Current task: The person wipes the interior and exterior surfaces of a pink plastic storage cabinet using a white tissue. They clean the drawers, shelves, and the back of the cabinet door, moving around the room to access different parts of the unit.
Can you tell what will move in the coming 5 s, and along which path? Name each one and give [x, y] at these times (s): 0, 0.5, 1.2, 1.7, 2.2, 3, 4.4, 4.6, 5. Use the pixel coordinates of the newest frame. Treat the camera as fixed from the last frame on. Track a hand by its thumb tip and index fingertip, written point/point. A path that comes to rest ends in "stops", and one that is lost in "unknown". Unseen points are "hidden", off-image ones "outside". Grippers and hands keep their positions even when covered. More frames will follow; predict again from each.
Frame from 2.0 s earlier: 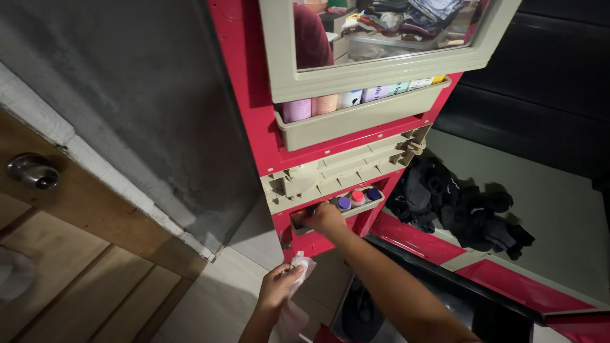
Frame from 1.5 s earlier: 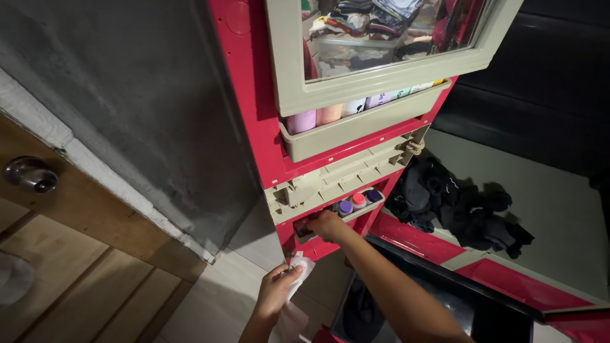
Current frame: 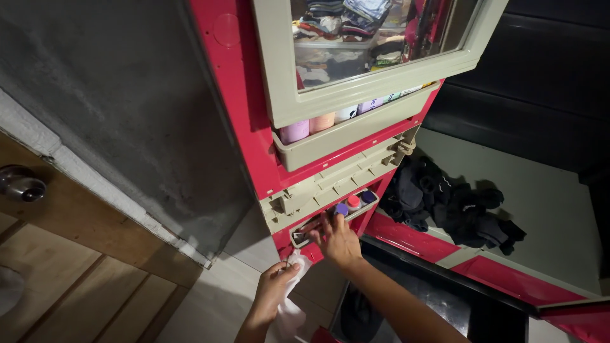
large white tissue: [292, 293] [291, 294] [287, 297] [288, 298] [300, 289] [279, 271] [288, 269] stops
small white tissue piece: hidden hidden hidden hidden hidden [310, 225] [358, 202] [389, 186] [351, 181]
left hand: [296, 266]/[298, 269] [296, 266]/[297, 270] [293, 267]/[295, 271] [294, 269]/[295, 274] [306, 262]/[309, 251] [272, 262]/[275, 258] [280, 254]/[284, 251] stops
right hand: [311, 234]/[320, 218] [311, 239]/[321, 229] [301, 256]/[301, 234] [298, 261]/[301, 236] [321, 260]/[316, 250] [303, 233]/[303, 222] [361, 204]/[357, 200] [388, 181]/[391, 181] [349, 189]/[348, 187]

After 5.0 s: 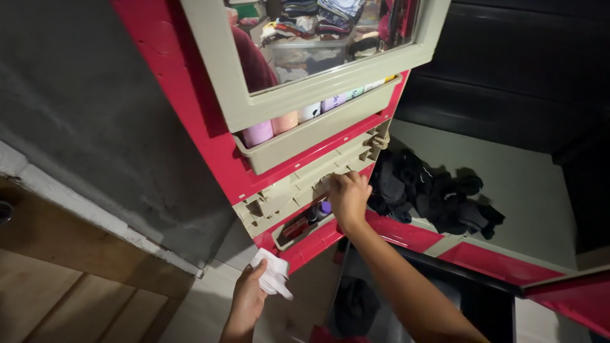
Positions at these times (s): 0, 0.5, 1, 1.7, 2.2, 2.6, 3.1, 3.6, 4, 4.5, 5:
large white tissue: [273, 273] [278, 282] [298, 285] outside outside outside outside outside outside outside outside
small white tissue piece: [328, 181] [276, 221] [343, 196] hidden hidden hidden hidden hidden hidden hidden hidden
left hand: [264, 263]/[270, 259] [269, 266]/[276, 262] [292, 271]/[298, 267] outside outside outside/[320, 341] outside outside outside outside outside
right hand: [326, 190]/[326, 187] [301, 230]/[286, 221] [345, 201]/[343, 201] outside outside outside outside outside outside outside outside

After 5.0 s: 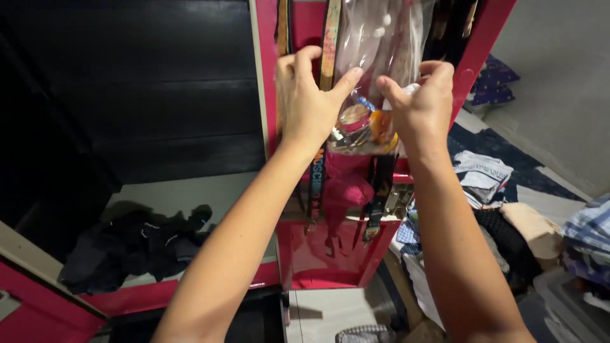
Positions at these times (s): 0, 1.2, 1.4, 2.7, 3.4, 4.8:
large white tissue: [412, 92] [440, 215] hidden hidden hidden hidden
clear plastic bag of hair accessories: [374, 81] [427, 174] [478, 150] [450, 222] outside hidden
bunch of belts, pink bra and accessories: [341, 176] [347, 141] [346, 146] [377, 198] outside hidden
left hand: [351, 68]/[315, 53] outside [331, 10]/outside [395, 169]/[400, 170] outside unknown
right hand: [385, 76]/[422, 65] [440, 178]/[439, 179] [479, 120]/[461, 104] [390, 190]/[398, 174] outside unknown

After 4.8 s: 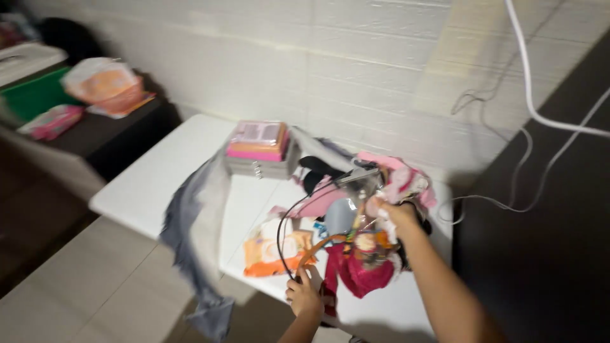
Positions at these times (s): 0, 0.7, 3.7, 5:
large white tissue: [385, 219] [311, 244] hidden hidden
clear plastic bag of hair accessories: [367, 224] [343, 201] stops
bunch of belts, pink bra and accessories: [338, 252] [338, 231] stops
left hand: [324, 302]/[299, 270] [282, 230]/[282, 232] unknown
right hand: [376, 200]/[380, 207] [303, 227]/[304, 223] unknown

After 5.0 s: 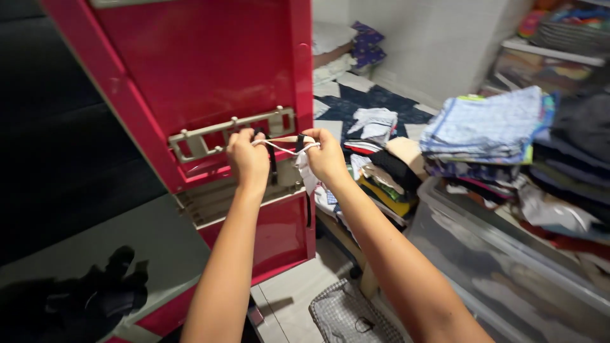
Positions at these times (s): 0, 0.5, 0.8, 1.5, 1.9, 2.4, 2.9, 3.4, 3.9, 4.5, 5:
large white tissue: [306, 171] [500, 295] outside outside [494, 304] [264, 254] [229, 228] [232, 224] [222, 234] [219, 241] [218, 248]
small white tissue piece: hidden hidden hidden hidden hidden [304, 233] [263, 184] [247, 193] [223, 204] [220, 203] [216, 207]
bunch of thin straps and hair ties: [286, 148] [490, 258] outside hidden hidden hidden hidden hidden hidden hidden hidden
left hand: [264, 135]/[258, 133] [497, 254]/[489, 255] outside outside [487, 294]/[480, 291] [254, 245]/[252, 242] [223, 226]/[221, 223] [228, 220]/[228, 217] [218, 226]/[220, 222] [215, 235]/[218, 231] [213, 242]/[216, 236]
right hand: [305, 142]/[305, 138] [484, 259]/[481, 248] outside outside [520, 297]/[496, 286] [309, 224]/[304, 221] [254, 202]/[250, 191] [259, 198]/[255, 193] [232, 206]/[228, 200] [228, 210]/[225, 202] [211, 217]/[215, 210]

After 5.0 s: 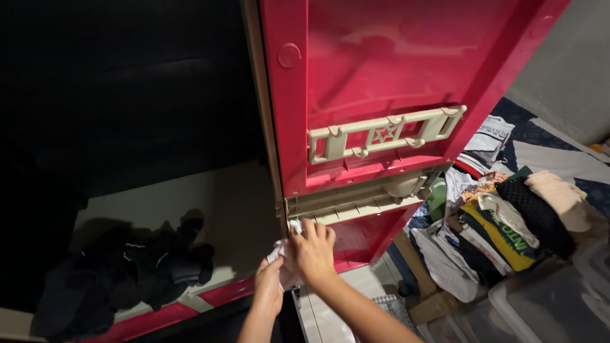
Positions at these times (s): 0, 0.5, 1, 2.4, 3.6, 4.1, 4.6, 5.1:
large white tissue: [284, 264] [290, 265] [297, 258] [320, 258] hidden hidden hidden hidden
small white tissue piece: [295, 227] [303, 210] [366, 193] [411, 185] [318, 240] [301, 211] [306, 184] [358, 161]
left hand: [279, 256]/[282, 247] [279, 256]/[282, 245] [287, 251]/[290, 243] [313, 248]/[316, 241] [304, 239]/[313, 235] [286, 249]/[288, 249] [302, 214]/[284, 208] [333, 196]/[336, 195]
right hand: [289, 239]/[294, 229] [295, 222]/[297, 219] [359, 200]/[364, 198] [410, 186]/[415, 185] [339, 243]/[334, 228] [321, 213]/[314, 200] [331, 204]/[323, 193] [368, 173]/[358, 159]

